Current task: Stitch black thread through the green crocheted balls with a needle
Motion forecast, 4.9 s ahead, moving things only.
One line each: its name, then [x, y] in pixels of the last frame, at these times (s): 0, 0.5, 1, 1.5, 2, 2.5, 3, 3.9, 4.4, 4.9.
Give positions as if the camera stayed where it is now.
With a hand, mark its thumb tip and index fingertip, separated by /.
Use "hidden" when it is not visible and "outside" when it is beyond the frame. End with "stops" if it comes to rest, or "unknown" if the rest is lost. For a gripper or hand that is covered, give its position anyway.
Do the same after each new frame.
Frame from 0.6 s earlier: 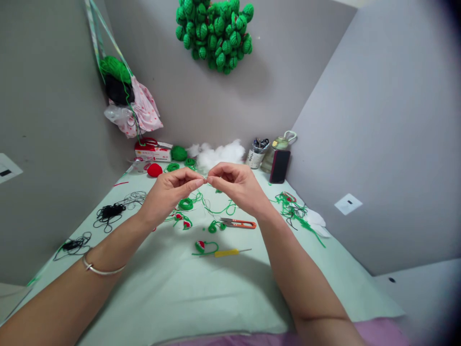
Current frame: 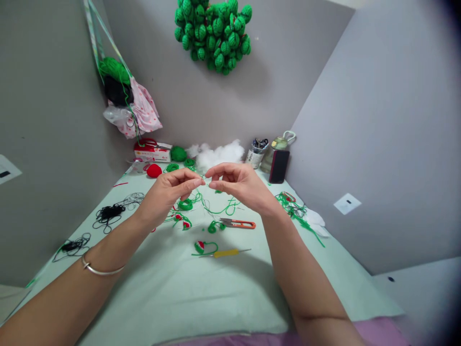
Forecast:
sewing needle: [205, 183] [205, 182] [204, 182] [202, 180] [201, 176] [196, 176] [201, 178] [209, 183] stops
left hand: [201, 181]/[200, 186] [203, 184]/[199, 192] [200, 179]/[201, 186] [198, 178]/[199, 185] [197, 175]/[195, 181] [197, 173]/[193, 180] [190, 168]/[189, 175] [208, 183]/[207, 192] stops
right hand: [207, 184]/[207, 181] [203, 183]/[203, 183] [206, 175]/[208, 182] [211, 200]/[207, 202] [213, 179]/[214, 181] [222, 183]/[221, 186] [230, 177]/[229, 181] [230, 170]/[227, 175] [214, 181]/[213, 186] [213, 182]/[213, 187]

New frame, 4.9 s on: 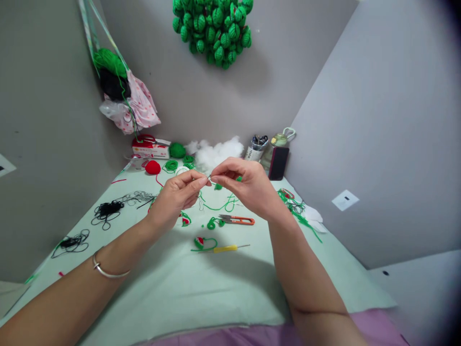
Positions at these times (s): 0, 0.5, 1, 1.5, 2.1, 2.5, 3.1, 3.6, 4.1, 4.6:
right hand: [213, 178]/[213, 184] [214, 173]/[212, 176] [206, 177]/[201, 174] [206, 174]/[206, 175] [208, 172]/[208, 178] [205, 176]/[207, 176] [208, 175]/[209, 179] [206, 178]/[206, 178] stops

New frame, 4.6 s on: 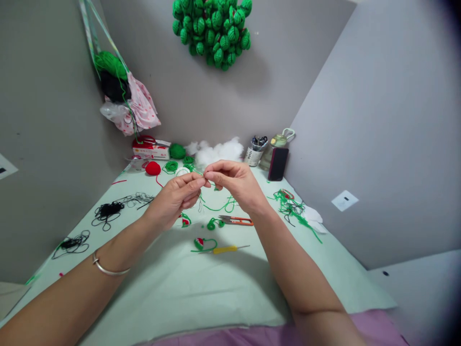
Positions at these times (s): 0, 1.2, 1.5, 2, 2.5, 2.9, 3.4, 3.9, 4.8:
sewing needle: hidden hidden hidden [217, 172] [255, 151] [276, 140] [308, 128] [309, 128] [300, 125]
long black thread strand: [137, 200] [221, 171] [202, 199] [198, 187] [231, 181] [236, 173] [224, 154] [216, 162] [244, 162]
left hand: [206, 178]/[206, 189] [192, 183]/[192, 194] [196, 185]/[191, 198] [193, 177]/[196, 169] [209, 201]/[213, 193] [205, 195]/[203, 202] [155, 178]/[149, 181] [135, 189]/[129, 181] [228, 177]/[221, 181]
right hand: [204, 174]/[206, 176] [263, 151]/[261, 146] [197, 188]/[192, 172] [219, 174]/[219, 182] [261, 146]/[257, 156] [287, 134]/[277, 144] [317, 127]/[313, 131] [318, 128]/[315, 129] [305, 126]/[297, 129]

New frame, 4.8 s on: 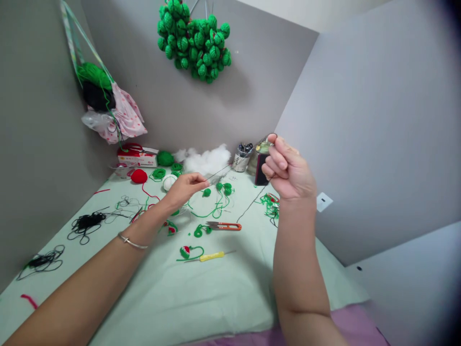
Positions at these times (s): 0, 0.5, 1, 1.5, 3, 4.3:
sewing needle: [269, 136] [296, 133] [296, 135] [253, 145] [185, 185] hidden
long black thread strand: [225, 169] [211, 160] [207, 166] [237, 160] [185, 186] [199, 179]
left hand: [212, 184]/[206, 188] [134, 182]/[130, 184] [123, 191]/[118, 185] [227, 172]/[230, 161] [182, 183]/[179, 196] [183, 191]/[186, 189]
right hand: [273, 137]/[268, 140] [302, 134]/[301, 136] [302, 139]/[298, 139] [259, 144]/[255, 147] [189, 188]/[188, 192] [211, 175]/[212, 181]

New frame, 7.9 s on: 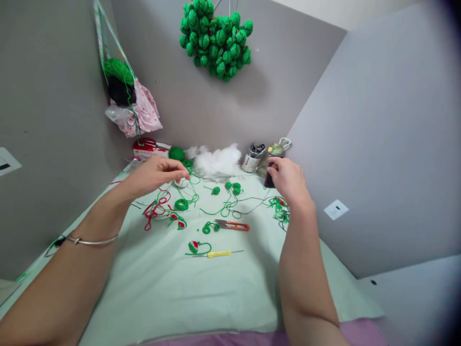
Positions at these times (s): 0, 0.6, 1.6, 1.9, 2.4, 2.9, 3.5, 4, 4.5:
sewing needle: hidden hidden [196, 198] [198, 195] [197, 200] [196, 201] hidden hidden [217, 177]
long black thread strand: [245, 200] [208, 181] [232, 173] [238, 173] [242, 203] [238, 205] [236, 204] [236, 207] [234, 207]
left hand: [189, 176]/[187, 180] [198, 190]/[201, 188] [200, 194]/[198, 197] [203, 187]/[198, 189] [202, 194]/[198, 196] [197, 198]/[192, 201] [201, 193]/[204, 184] [223, 187]/[221, 183] [215, 181]/[211, 183]
right hand: [271, 168]/[266, 162] [213, 182]/[214, 189] [267, 154]/[266, 160] [261, 153]/[258, 159] [252, 158]/[252, 164] [232, 188]/[229, 189] [232, 176]/[232, 181] [225, 178]/[225, 185] [225, 180]/[226, 180]

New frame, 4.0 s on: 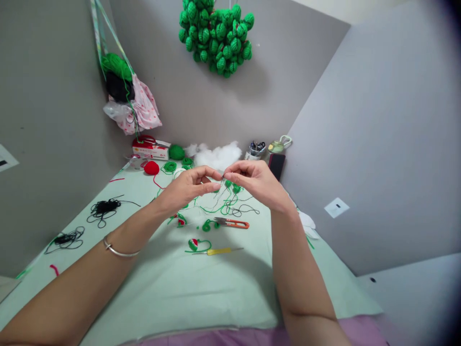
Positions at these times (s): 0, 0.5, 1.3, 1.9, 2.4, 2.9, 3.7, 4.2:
sewing needle: hidden [217, 174] [215, 173] [185, 153] [178, 149] [178, 150] hidden hidden
left hand: [222, 185]/[221, 181] [215, 178]/[210, 181] [210, 174]/[204, 175] [186, 154]/[174, 159] [175, 145]/[169, 147] [177, 146]/[163, 154] [176, 152]/[170, 155] [222, 187]/[223, 172]
right hand: [225, 175]/[225, 182] [224, 177]/[226, 177] [225, 173]/[228, 180] [238, 165]/[235, 164] [234, 169]/[235, 174] [237, 174]/[235, 176] [233, 171]/[232, 176] [219, 177]/[220, 183]

